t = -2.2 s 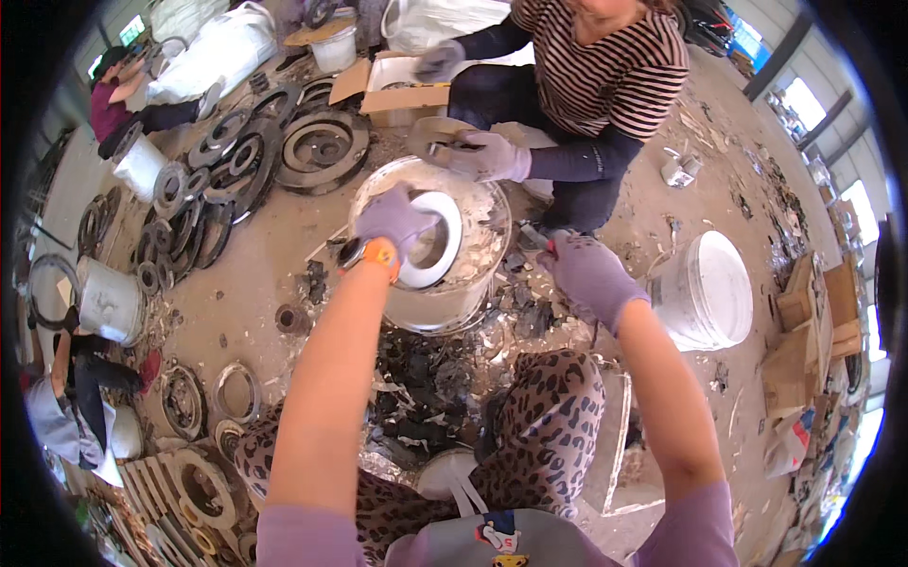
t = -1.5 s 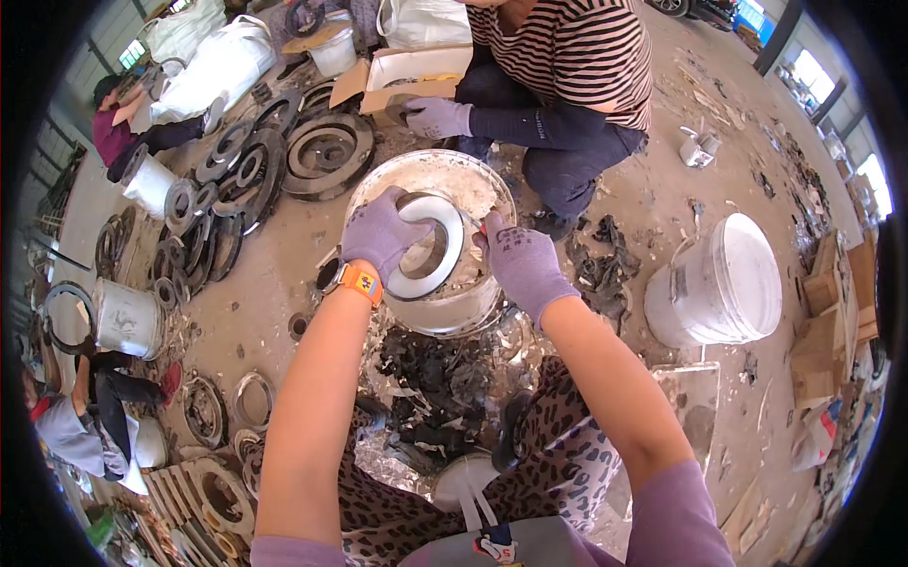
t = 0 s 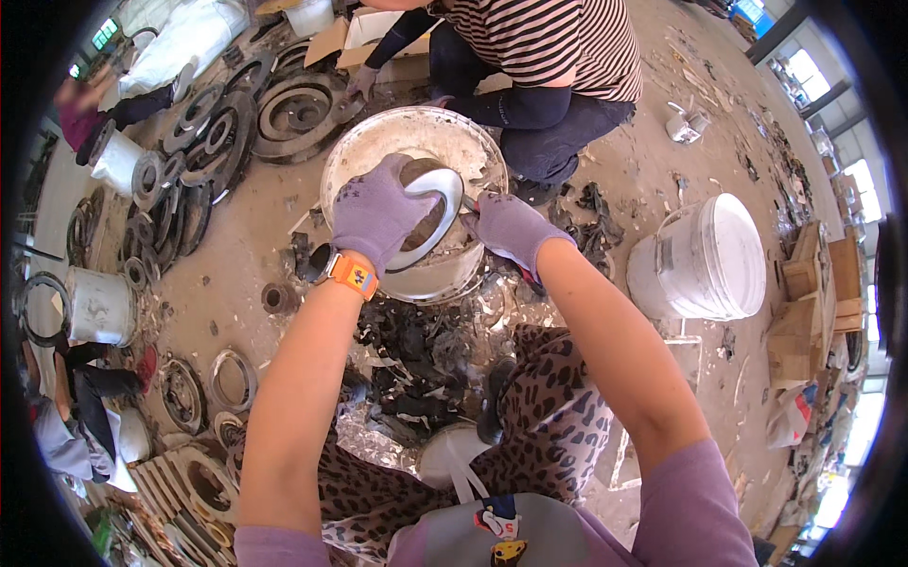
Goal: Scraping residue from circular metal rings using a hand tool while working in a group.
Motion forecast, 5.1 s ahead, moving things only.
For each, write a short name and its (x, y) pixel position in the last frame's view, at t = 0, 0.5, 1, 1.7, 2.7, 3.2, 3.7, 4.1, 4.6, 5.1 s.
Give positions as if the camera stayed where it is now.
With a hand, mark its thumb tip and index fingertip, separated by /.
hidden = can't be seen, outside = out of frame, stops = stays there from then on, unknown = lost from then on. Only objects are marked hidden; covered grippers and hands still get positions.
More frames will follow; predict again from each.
thick metal ring with a white face: (420, 214) (409, 211) (373, 212) (295, 334) (272, 231) (286, 281) (272, 248) (261, 218) (302, 309) (270, 346)
red and black utility knife: (497, 234) (491, 245) (506, 212) (477, 185) stops
left hand: (438, 198)/(399, 163) (422, 194)/(382, 160) (365, 192)/(341, 185) (218, 368)/(210, 351) (170, 404)/(171, 389) (173, 392)/(175, 377) (171, 393)/(169, 378) (169, 387)/(169, 373) (182, 372)/(186, 364) (262, 371)/(268, 347)
right hand: (463, 220)/(486, 213) (459, 218)/(479, 209) (500, 216)/(519, 209) (300, 343)/(299, 333) (273, 273)/(280, 266) (277, 281)/(286, 272) (348, 331)/(345, 312) (261, 245)/(265, 229) (314, 296)/(308, 301) (288, 324)/(289, 333)

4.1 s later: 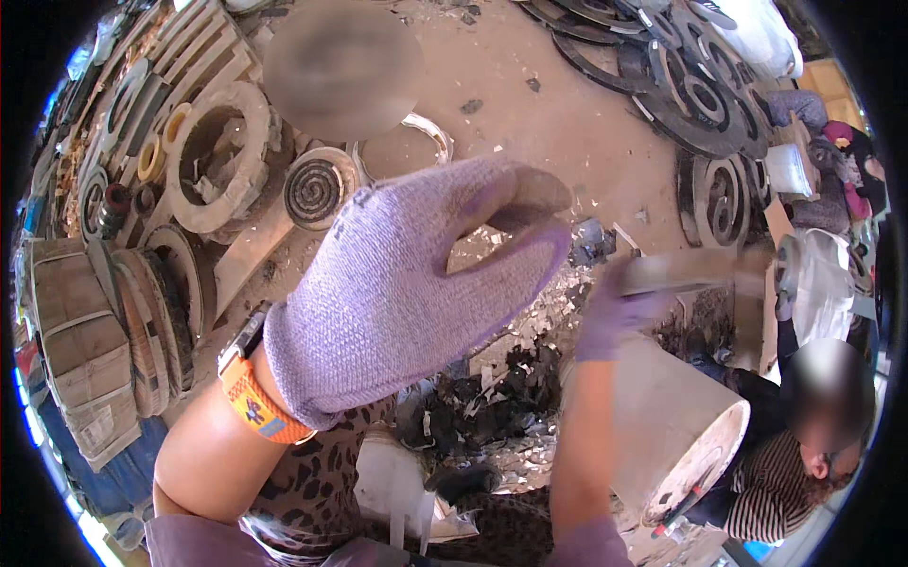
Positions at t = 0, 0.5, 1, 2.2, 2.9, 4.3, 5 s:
thick metal ring with a white face: (688, 269) (575, 329) (600, 426) (684, 481) (692, 485) (690, 494) (689, 495)
red and black utility knife: (685, 502) (685, 502) (685, 502) (644, 533) (677, 508) (674, 490) (644, 498)
left hand: (532, 237)/(549, 204) (526, 210)/(525, 192) (579, 449)/(577, 385) (721, 489)/(705, 452) (736, 489)/(720, 458) (713, 506)/(713, 476) (718, 505)/(715, 475)
right hand: (653, 261)/(668, 263) (598, 357)/(586, 339) (635, 465)/(617, 452) (661, 528)/(661, 506) (673, 504)/(670, 499) (666, 493)/(673, 487) (666, 481)/(661, 476)

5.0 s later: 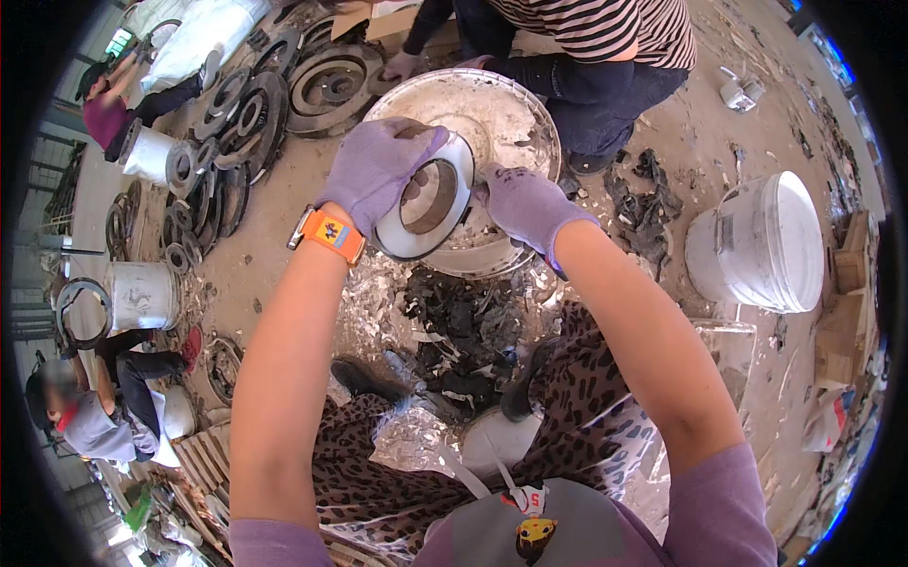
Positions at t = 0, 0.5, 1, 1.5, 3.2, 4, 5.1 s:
thick metal ring with a white face: (424, 196) (427, 193) (430, 191) (445, 184) (469, 180) (476, 172) (468, 178)
red and black utility knife: (506, 218) (523, 243) (536, 239) (536, 208) (521, 183) hidden (519, 165)
left hand: (449, 133)/(427, 144) (456, 130)/(428, 143) (456, 132)/(431, 144) (457, 129)/(429, 129) (478, 162)/(448, 134) (481, 186)/(440, 134) (477, 167)/(445, 135)
right hand: (477, 193)/(500, 185) (476, 202)/(498, 206) (473, 202)/(499, 217) (503, 187)/(524, 197) (527, 199)/(539, 179) (558, 176)/(551, 141) (541, 182)/(539, 160)

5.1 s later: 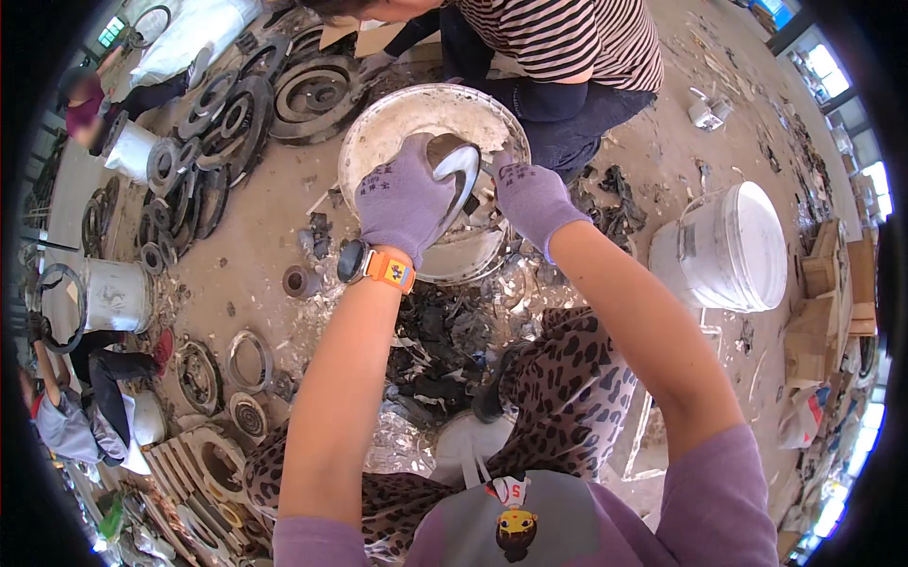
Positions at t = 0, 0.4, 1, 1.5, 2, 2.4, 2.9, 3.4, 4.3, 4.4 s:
thick metal ring with a white face: (447, 181) (442, 183) (446, 178) (444, 182) (436, 183) (439, 183) (434, 186) (418, 178) stops
red and black utility knife: (492, 173) (480, 188) (540, 190) (510, 175) (481, 162) (482, 171) (485, 185) (498, 188) hidden hidden
left hand: (456, 171)/(428, 142) (454, 173)/(417, 140) (450, 183)/(419, 139) (452, 174)/(417, 146) (439, 174)/(404, 145) (445, 175)/(408, 143) (446, 177)/(411, 138) (424, 156)/(396, 124) (430, 158)/(403, 122) (425, 159)/(396, 125)
right hand: (511, 189)/(511, 170) (496, 197)/(499, 186) (499, 179)/(496, 158) (506, 172)/(503, 158) (503, 184)/(504, 165) (500, 185)/(503, 172) (492, 194)/(498, 187) (510, 202)/(514, 185) (479, 199)/(478, 182) (473, 199)/(473, 186)

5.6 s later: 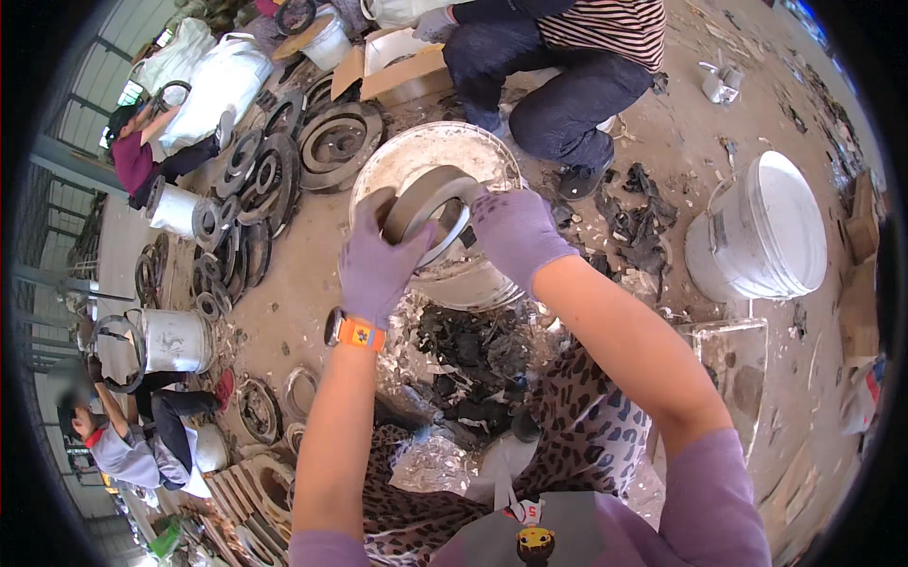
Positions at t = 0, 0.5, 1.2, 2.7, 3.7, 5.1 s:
thick metal ring with a white face: (430, 215) (417, 226) (413, 227) (427, 229) (408, 234) (426, 226)
red and black utility knife: hidden hidden (493, 289) (465, 231) hidden (481, 315)
left hand: (432, 222)/(390, 192) (407, 186)/(388, 198) (400, 195)/(385, 204) (425, 189)/(403, 197) (375, 221)/(356, 210) (416, 198)/(386, 198)
right hand: (485, 225)/(488, 205) (469, 228)/(471, 211) (450, 275)/(457, 270) (479, 240)/(482, 228) (468, 240)/(466, 229) (442, 293)/(451, 294)

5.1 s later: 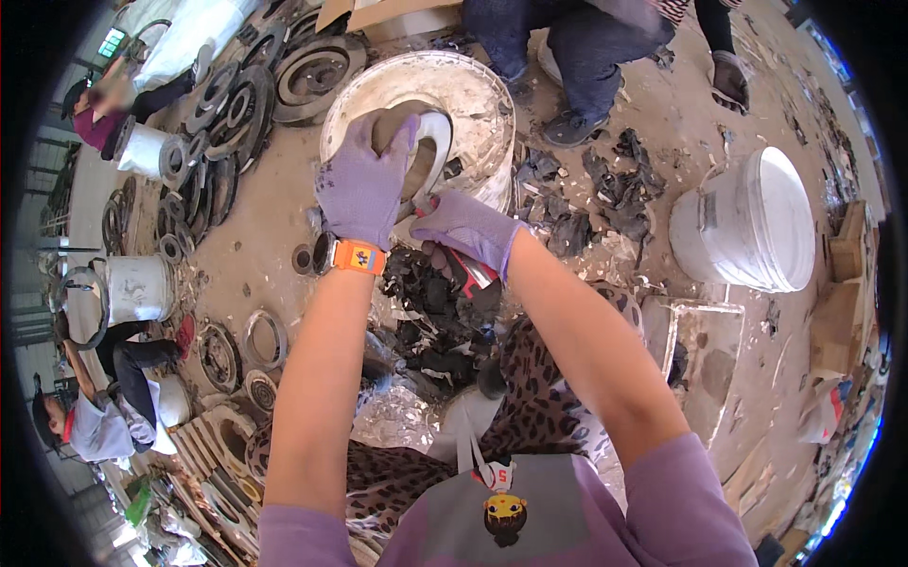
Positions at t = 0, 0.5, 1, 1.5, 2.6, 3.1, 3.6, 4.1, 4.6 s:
thick metal ring with a white face: (411, 156) (364, 180) (313, 272) (302, 217) (364, 271) (328, 265) (358, 269) (286, 230) (353, 318)
red and black utility knife: (461, 259) (491, 142) (466, 144) stops
left hand: (404, 123)/(370, 123) (303, 154)/(328, 165) (269, 276)/(285, 272) (207, 400)/(210, 384) (306, 366)/(307, 372) (330, 348)/(330, 351) (324, 370)/(321, 371) (315, 379)/(315, 372) (352, 347)/(351, 315)
right hand: (421, 231)/(431, 234) (469, 129)/(486, 117) (321, 235)/(301, 248) (304, 254)/(301, 240) (382, 278)/(376, 267) (312, 261)/(322, 248) (371, 289)/(349, 278) (274, 224)/(285, 216) (365, 324)/(343, 307)

